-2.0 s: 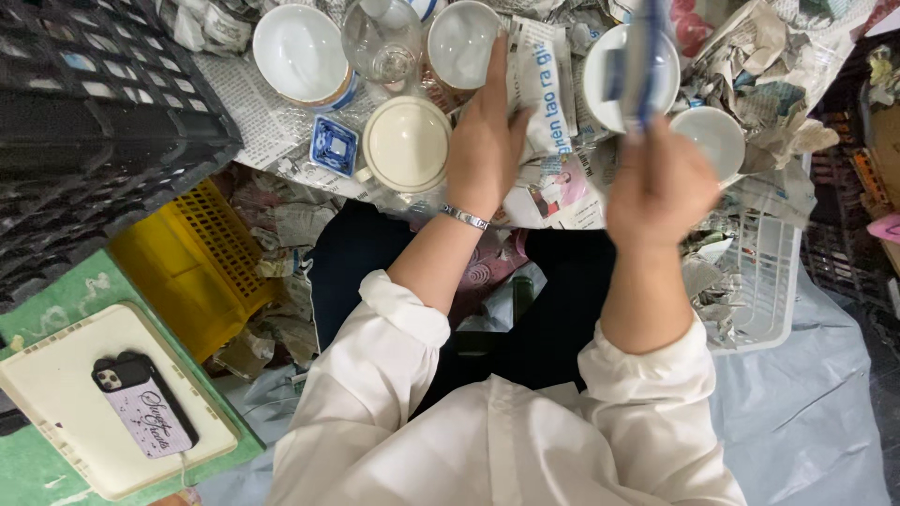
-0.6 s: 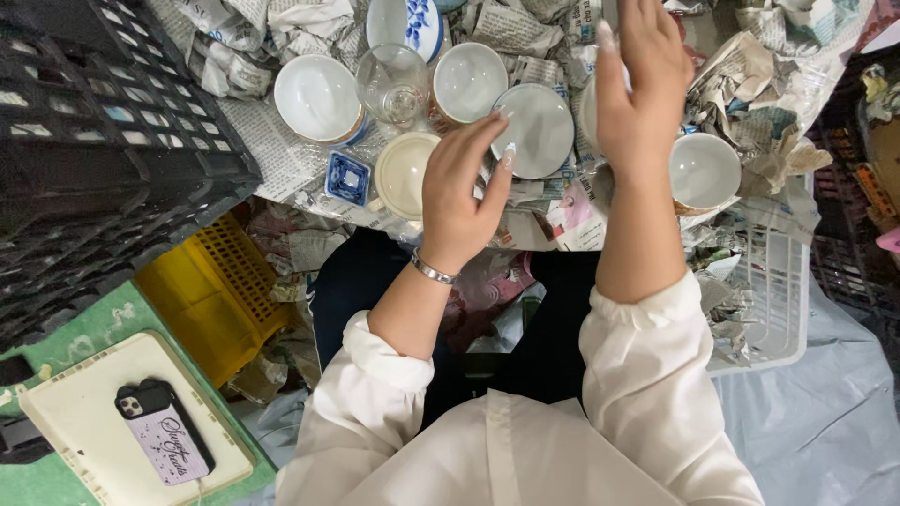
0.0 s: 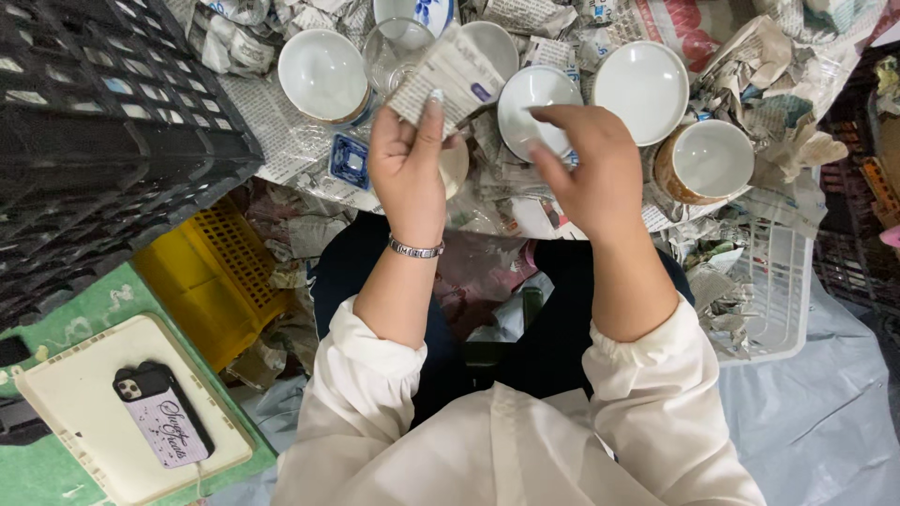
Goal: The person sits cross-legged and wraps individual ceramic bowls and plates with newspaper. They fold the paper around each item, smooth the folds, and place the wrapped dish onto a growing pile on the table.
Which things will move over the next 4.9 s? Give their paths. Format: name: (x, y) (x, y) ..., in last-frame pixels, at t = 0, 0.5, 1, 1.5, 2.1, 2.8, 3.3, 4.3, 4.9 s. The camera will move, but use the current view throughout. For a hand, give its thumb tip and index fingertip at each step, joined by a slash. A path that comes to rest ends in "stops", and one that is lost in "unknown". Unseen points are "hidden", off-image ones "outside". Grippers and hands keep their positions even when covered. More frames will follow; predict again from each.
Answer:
small white plate with blue rim: (539, 111) (566, 83) (588, 78) (536, 114) (512, 100) stops
small folded newspaper with purple mark: (444, 82) (510, 87) (538, 119) hidden hidden hidden hidden hidden hidden
newspaper piece with blue headline and teal patch: hidden hidden hidden hidden outside (569, 28) (535, 121) (520, 137) (512, 154)
left hand: (431, 108)/(429, 98) (482, 103)/(499, 110) (525, 133)/(510, 154) (506, 185)/(487, 187) (515, 141)/(494, 165) (490, 127)/(481, 87) (498, 129)/(514, 89) (474, 163)/(499, 104) (469, 154)/(500, 120)
right hand: (536, 152)/(542, 115) (564, 116)/(562, 123) (580, 126)/(591, 92) (509, 166)/(520, 118) (555, 53)/outside (566, 70)/(608, 35) (501, 159)/(541, 99) (560, 140)/(580, 115) (543, 188)/(560, 187)

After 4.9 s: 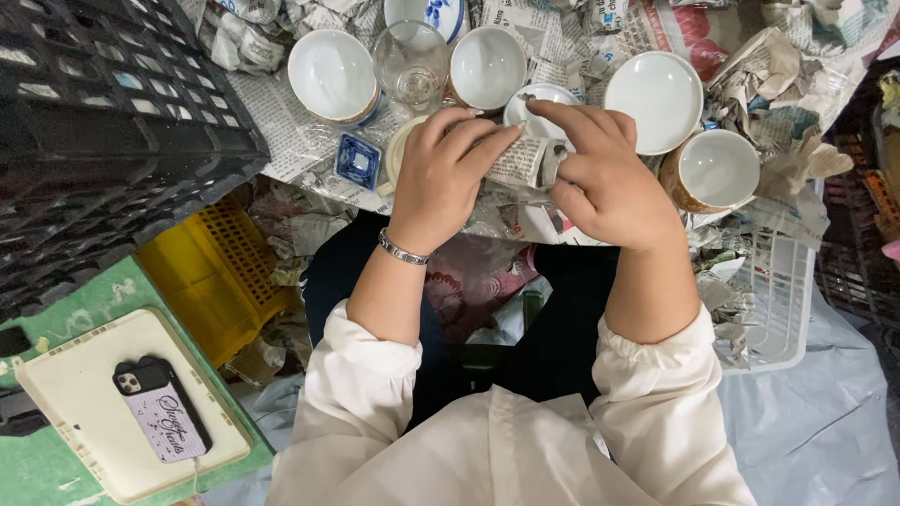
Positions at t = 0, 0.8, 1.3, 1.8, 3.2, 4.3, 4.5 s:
small clear glass: hidden hidden hidden hidden (488, 170) (684, 60) (674, 20)
newspaper piece with blue headline and teal patch: (525, 159) (557, 128) (534, 136) (541, 100) (708, 62) (653, 30) outside
left hand: (481, 158)/(515, 125) (510, 171)/(512, 111) (473, 157)/(496, 112) (495, 159)/(478, 101) (504, 171)/(511, 119) (502, 165)/(483, 111) (500, 160)/(487, 108)
right hand: (555, 194)/(572, 194) (616, 123)/(611, 119) (545, 159)/(535, 112) (596, 153)/(648, 58) (788, 129)/(781, 67) (664, 57)/(682, 38) (730, 6)/outside

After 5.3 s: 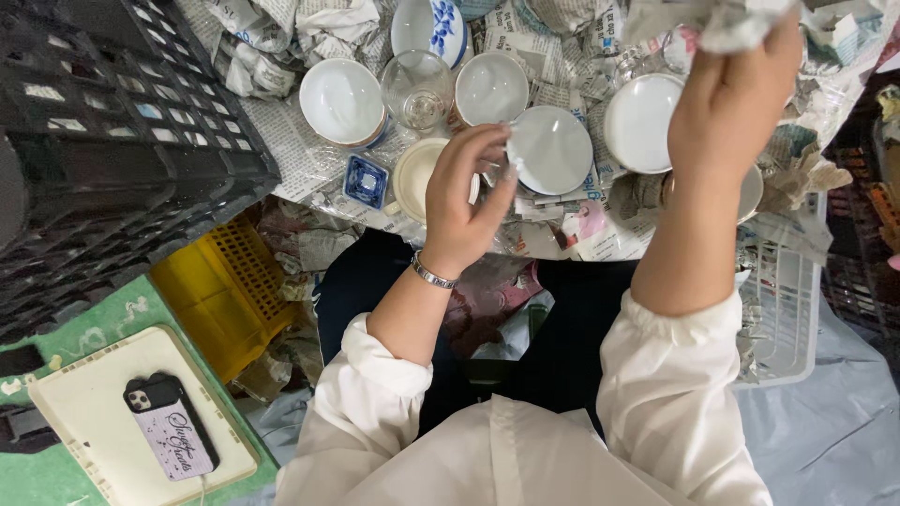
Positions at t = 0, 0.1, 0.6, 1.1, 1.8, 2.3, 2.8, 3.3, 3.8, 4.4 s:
newspaper piece with blue headline and teal patch: (710, 20) (713, 56) (610, 330) (567, 373) (570, 331) (568, 322) (566, 332) (568, 325) (545, 351) (566, 344)
left hand: (515, 174)/(500, 128) (525, 181)/(495, 128) (564, 343)/(592, 348) (540, 439)/(554, 421) (540, 333)/(535, 320) (570, 370)/(584, 349) (584, 372)/(574, 318) (564, 383)/(555, 333) (547, 396)/(532, 322) (550, 383)/(573, 341)
right hand: (716, 48)/(713, 18) (720, 94)/(705, 96) (611, 406)/(663, 364) (592, 439)/(579, 408) (597, 334)/(608, 307) (594, 336)/(599, 318) (609, 390)/(616, 350) (605, 361)/(607, 343) (548, 410)/(547, 377) (609, 403)/(595, 378)

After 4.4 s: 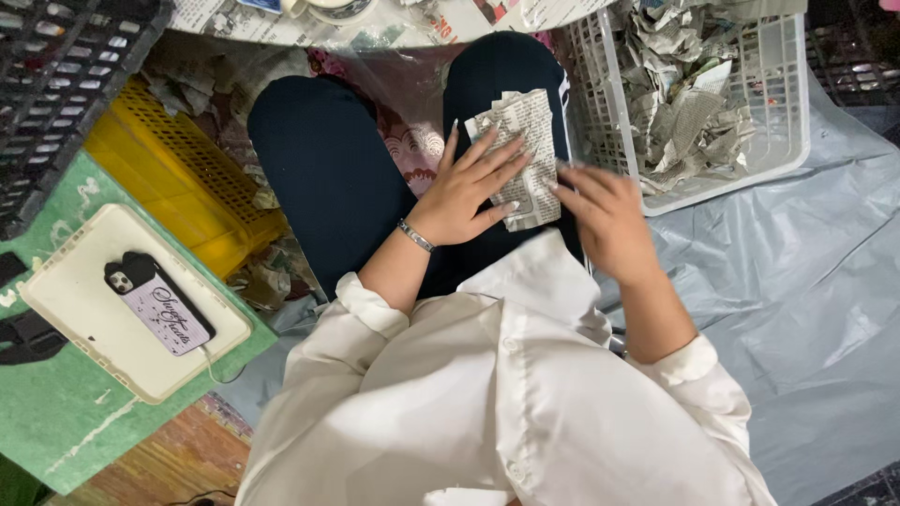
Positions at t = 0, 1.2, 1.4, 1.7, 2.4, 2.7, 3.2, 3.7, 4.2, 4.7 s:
newspaper piece with blue headline and teal patch: (517, 157) (521, 145) (519, 126) outside outside outside hidden hidden hidden hidden
left hand: (510, 209)/(525, 154) (506, 172)/(513, 133) (506, 165)/(471, 95) outside outside outside/(424, 3) outside outside outside outside
right hand: (574, 213)/(551, 183) (533, 138)/(561, 137) (543, 125)/(547, 116) outside outside outside outside outside outside outside

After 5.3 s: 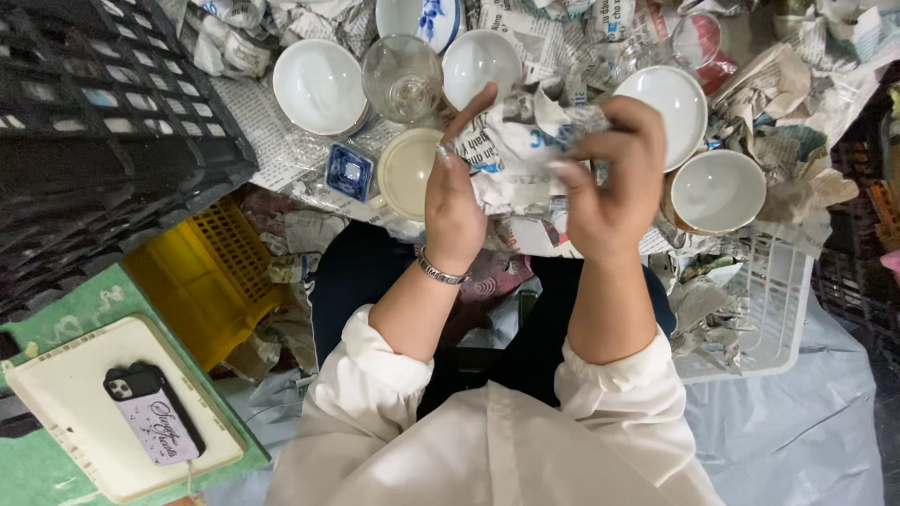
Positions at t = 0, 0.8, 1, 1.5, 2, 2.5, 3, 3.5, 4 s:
pale green bowl: hidden (578, 183) (540, 165) (764, 61) (720, 35) (721, 35) (711, 36) (519, 68) (490, 58)
large newspaper sheet with big blue lettering: (523, 148) (546, 126) (486, 100) (425, 127) (389, 123) (408, 120) (385, 125) (317, 140) (303, 140)
left hand: (449, 156)/(488, 103) (494, 159)/(506, 185) (457, 154)/(471, 193) (367, 181)/(406, 178) (408, 200)/(366, 190) (409, 191)/(375, 171) (394, 187)/(353, 179) (385, 200)/(348, 213) (388, 193)/(349, 208)
right hand: (554, 159)/(581, 144) (593, 157)/(634, 142) (546, 164)/(585, 116) (784, 81)/(830, 46) (754, 44)/(784, 14) (739, 45)/(753, 13) (754, 34)/outside (544, 67)/(540, 20) (485, 93)/(483, 53)

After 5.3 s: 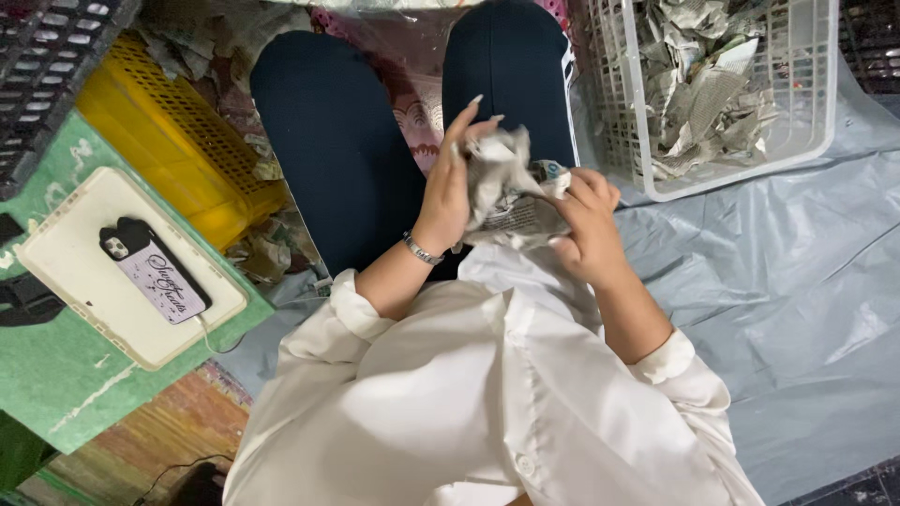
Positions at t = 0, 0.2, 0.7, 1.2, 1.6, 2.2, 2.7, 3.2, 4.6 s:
large newspaper sheet with big blue lettering: (509, 190) (512, 206) (561, 178) (538, 171) (534, 190) (532, 190) (534, 198) stops
left hand: (454, 143)/(478, 105) (462, 156)/(490, 104) (521, 204)/(548, 186) (510, 229)/(534, 167) (536, 236)/(548, 162) stops
right hand: (544, 245)/(537, 191) (549, 216)/(544, 191) (564, 173)/(623, 133) (585, 201)/(587, 167) outside outside outside outside outside

